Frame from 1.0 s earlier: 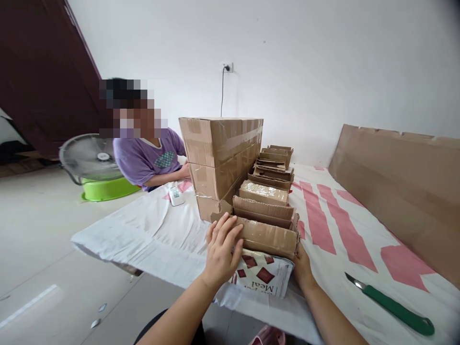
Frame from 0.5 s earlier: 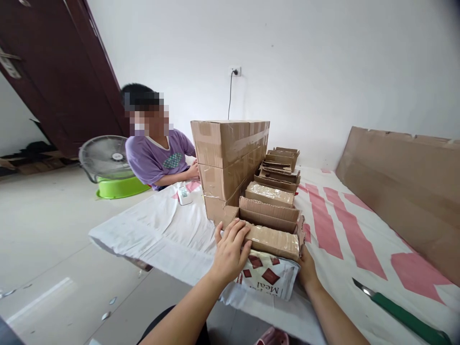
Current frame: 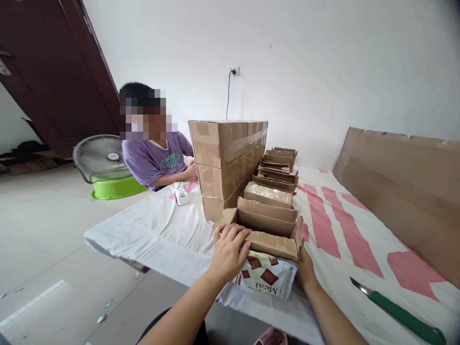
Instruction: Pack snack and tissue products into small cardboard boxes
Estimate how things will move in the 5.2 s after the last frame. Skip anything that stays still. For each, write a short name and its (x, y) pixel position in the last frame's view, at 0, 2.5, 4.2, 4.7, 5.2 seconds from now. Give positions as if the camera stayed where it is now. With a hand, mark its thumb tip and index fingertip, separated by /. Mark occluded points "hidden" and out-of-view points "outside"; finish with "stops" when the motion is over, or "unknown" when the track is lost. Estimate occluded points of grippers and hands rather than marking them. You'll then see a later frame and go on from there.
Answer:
left hand: (248, 241)/(251, 233) (308, 334)/outside outside outside (283, 308)/(284, 305)
right hand: (289, 246)/(288, 243) outside unknown

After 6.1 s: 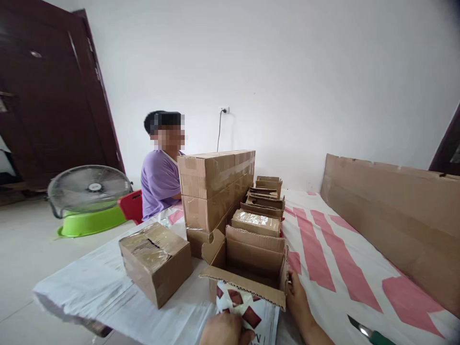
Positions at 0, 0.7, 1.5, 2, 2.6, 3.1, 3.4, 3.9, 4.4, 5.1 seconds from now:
open small cardboard box: (250, 271) (252, 252) (254, 232) (247, 230) stops
white Meal snack packet: (247, 311) (251, 285) (254, 254) (251, 256) stops
taped small cardboard box with purple contents: (156, 262) (156, 262) (156, 262) (156, 262) (159, 277) (290, 332) (296, 340) outside outside outside
green utility knife: (374, 335) (374, 335) (374, 335) (374, 335) (374, 335) (374, 335) (374, 335) (376, 337) (295, 337) (238, 309)
left hand: (248, 334)/(240, 336) (251, 296)/(245, 309) (256, 279)/(252, 273) (243, 303)/(240, 290) outside/(268, 329) outside (252, 335)/(257, 324) (239, 318)/(243, 307) (248, 331)/(246, 308) (248, 329)/(246, 307)
right hand: (282, 276)/(278, 272) (286, 274)/(280, 269) (272, 287)/(273, 270) (247, 287)/(251, 273) (172, 288)/(193, 246) outside/(319, 290) outside/(344, 303) (385, 340)/(379, 321) (308, 326)/(309, 329) (272, 300)/(276, 301)

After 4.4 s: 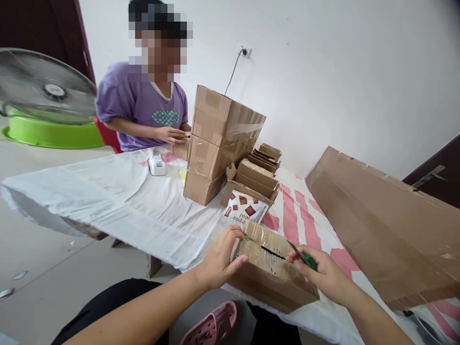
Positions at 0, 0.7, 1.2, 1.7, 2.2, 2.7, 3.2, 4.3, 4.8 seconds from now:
green utility knife: (305, 258) (256, 236) (265, 246) (304, 259) (308, 258) (318, 264) (337, 268) (334, 286) (323, 281)
left hand: (246, 255)/(245, 241) (246, 254)/(245, 241) (245, 253)/(246, 242) (246, 251)/(247, 243) (247, 251)/(249, 244) (249, 253)/(253, 247) (248, 252)/(253, 247) (249, 252)/(254, 237) (248, 253)/(254, 237)
right hand: (294, 259)/(290, 262) (267, 241)/(268, 242) (279, 250)/(277, 249) (310, 264)/(306, 262) (314, 267)/(318, 270) (327, 270)/(327, 276) (343, 275)/(348, 283) (331, 295)/(321, 278) (313, 272)/(313, 270)

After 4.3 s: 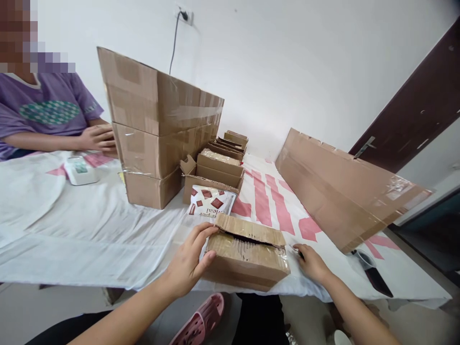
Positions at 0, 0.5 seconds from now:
right hand: (300, 259)/(292, 248) (286, 245)/(285, 243)

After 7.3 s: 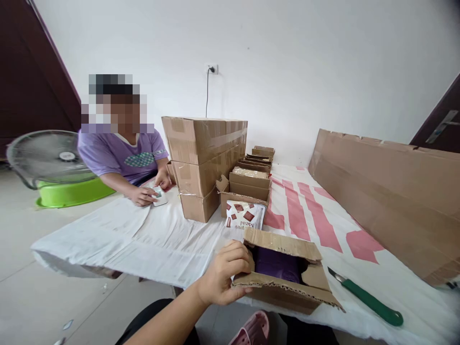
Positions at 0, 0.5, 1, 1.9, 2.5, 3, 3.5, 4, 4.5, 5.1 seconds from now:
taped small cardboard box with purple contents: (282, 273) (281, 272) (279, 272) (281, 273) (280, 274) (279, 274) (281, 272) (288, 283) (290, 289) (289, 297)
left hand: (251, 294)/(253, 279) (256, 281)/(257, 273) (252, 288)/(260, 273) (247, 269)/(255, 279) (254, 276)/(261, 272) (255, 276)/(261, 273) (257, 265)/(264, 267) (295, 249)/(293, 262) (291, 251)/(294, 255) (293, 263)/(296, 268)

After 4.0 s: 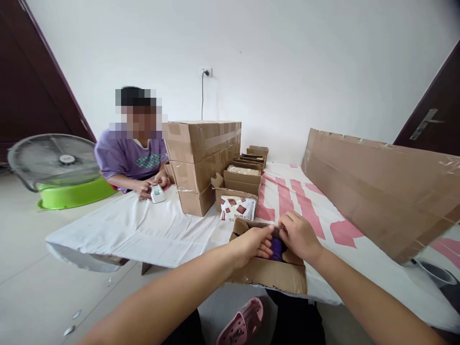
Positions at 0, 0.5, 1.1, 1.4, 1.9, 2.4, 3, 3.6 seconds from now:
taped small cardboard box with purple contents: (269, 259) (271, 264) (269, 269) (269, 272) (270, 273) (269, 275) stops
left hand: (275, 231)/(273, 241) (274, 235)/(275, 237) (275, 243)/(276, 246) (275, 246)/(276, 250) (274, 247)/(277, 249) (274, 251)/(277, 253) (285, 250)/(282, 249) (285, 258)/(279, 247)
right hand: (286, 228)/(280, 230) (281, 235)/(278, 235) (283, 237)/(280, 241) (283, 239)/(281, 243) (283, 237)/(282, 241) (286, 242)/(284, 249) (292, 263)/(282, 261) (308, 256)/(301, 256)

